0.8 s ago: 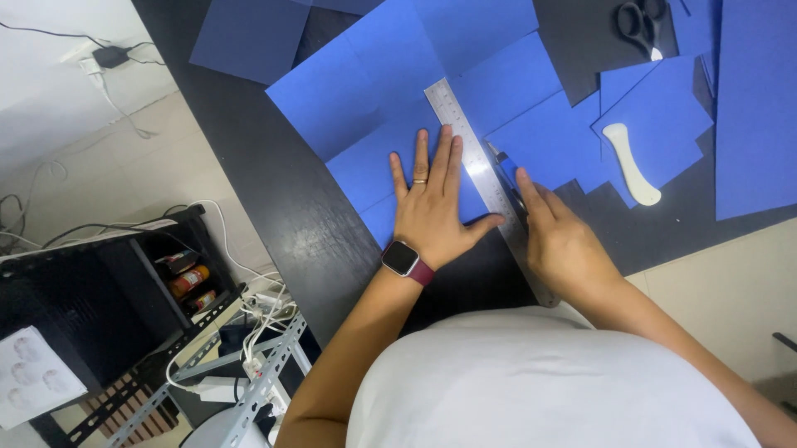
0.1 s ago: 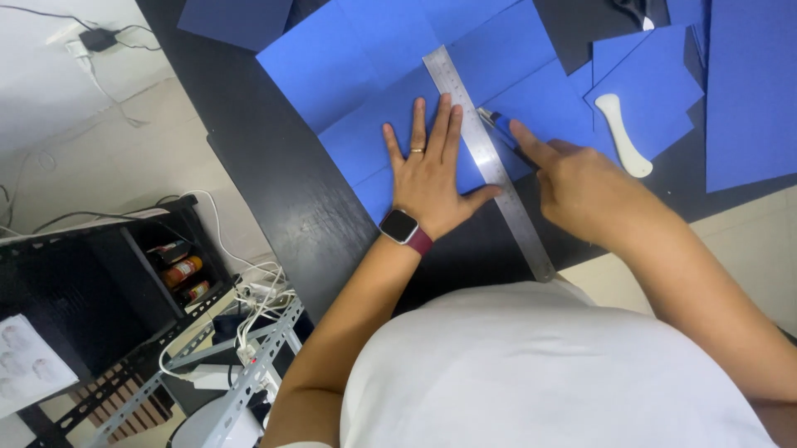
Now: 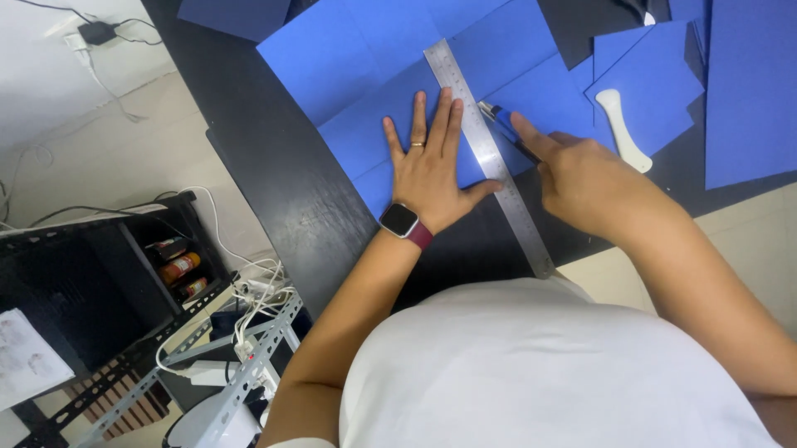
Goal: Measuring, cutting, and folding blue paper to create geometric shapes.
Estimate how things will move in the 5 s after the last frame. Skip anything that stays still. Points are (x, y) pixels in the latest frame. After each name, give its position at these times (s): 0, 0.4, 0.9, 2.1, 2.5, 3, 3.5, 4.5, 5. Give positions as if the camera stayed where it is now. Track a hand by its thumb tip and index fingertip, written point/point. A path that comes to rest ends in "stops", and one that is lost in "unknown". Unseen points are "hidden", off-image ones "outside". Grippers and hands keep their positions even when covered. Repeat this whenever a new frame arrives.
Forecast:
blue craft knife: (504, 122) (505, 123) (506, 123) (616, 69) (543, 82) (576, 54) (753, 54) (486, 233) (479, 160)
steel ruler: (489, 157) (489, 157) (489, 157) (489, 157) (489, 157) (489, 157) (489, 157) (452, 174) (459, 182)
large creased blue paper sheet: (398, 75) (398, 75) (398, 75) (398, 75) (398, 75) (398, 75) (398, 75) (427, 74) (425, 75)
small blue paper offcut: (538, 103) (538, 103) (538, 103) (536, 112) (530, 122) (537, 115) (680, 88) (669, 87) (669, 87)
left hand: (503, 186)/(457, 100) (507, 186)/(456, 100) (508, 186)/(456, 100) (500, 186)/(459, 108) (498, 187)/(459, 107) (506, 184)/(454, 102) (502, 186)/(457, 109) (433, 207)/(403, 178) (473, 213)/(421, 141)
right hand: (550, 170)/(515, 116) (549, 170)/(517, 117) (550, 172)/(517, 117) (600, 118)/(619, 109) (565, 137)/(576, 101) (586, 117)/(589, 97) (702, 105)/(751, 103) (495, 252)/(500, 234) (501, 201)/(488, 155)

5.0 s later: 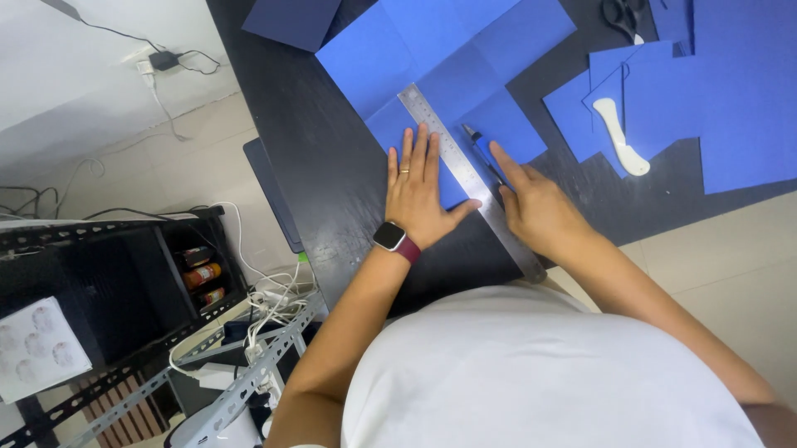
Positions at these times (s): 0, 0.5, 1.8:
blue craft knife: (487, 153) (480, 152) (479, 136)
right hand: (507, 191)/(495, 148) (502, 188)/(488, 149) (512, 169)/(491, 138)

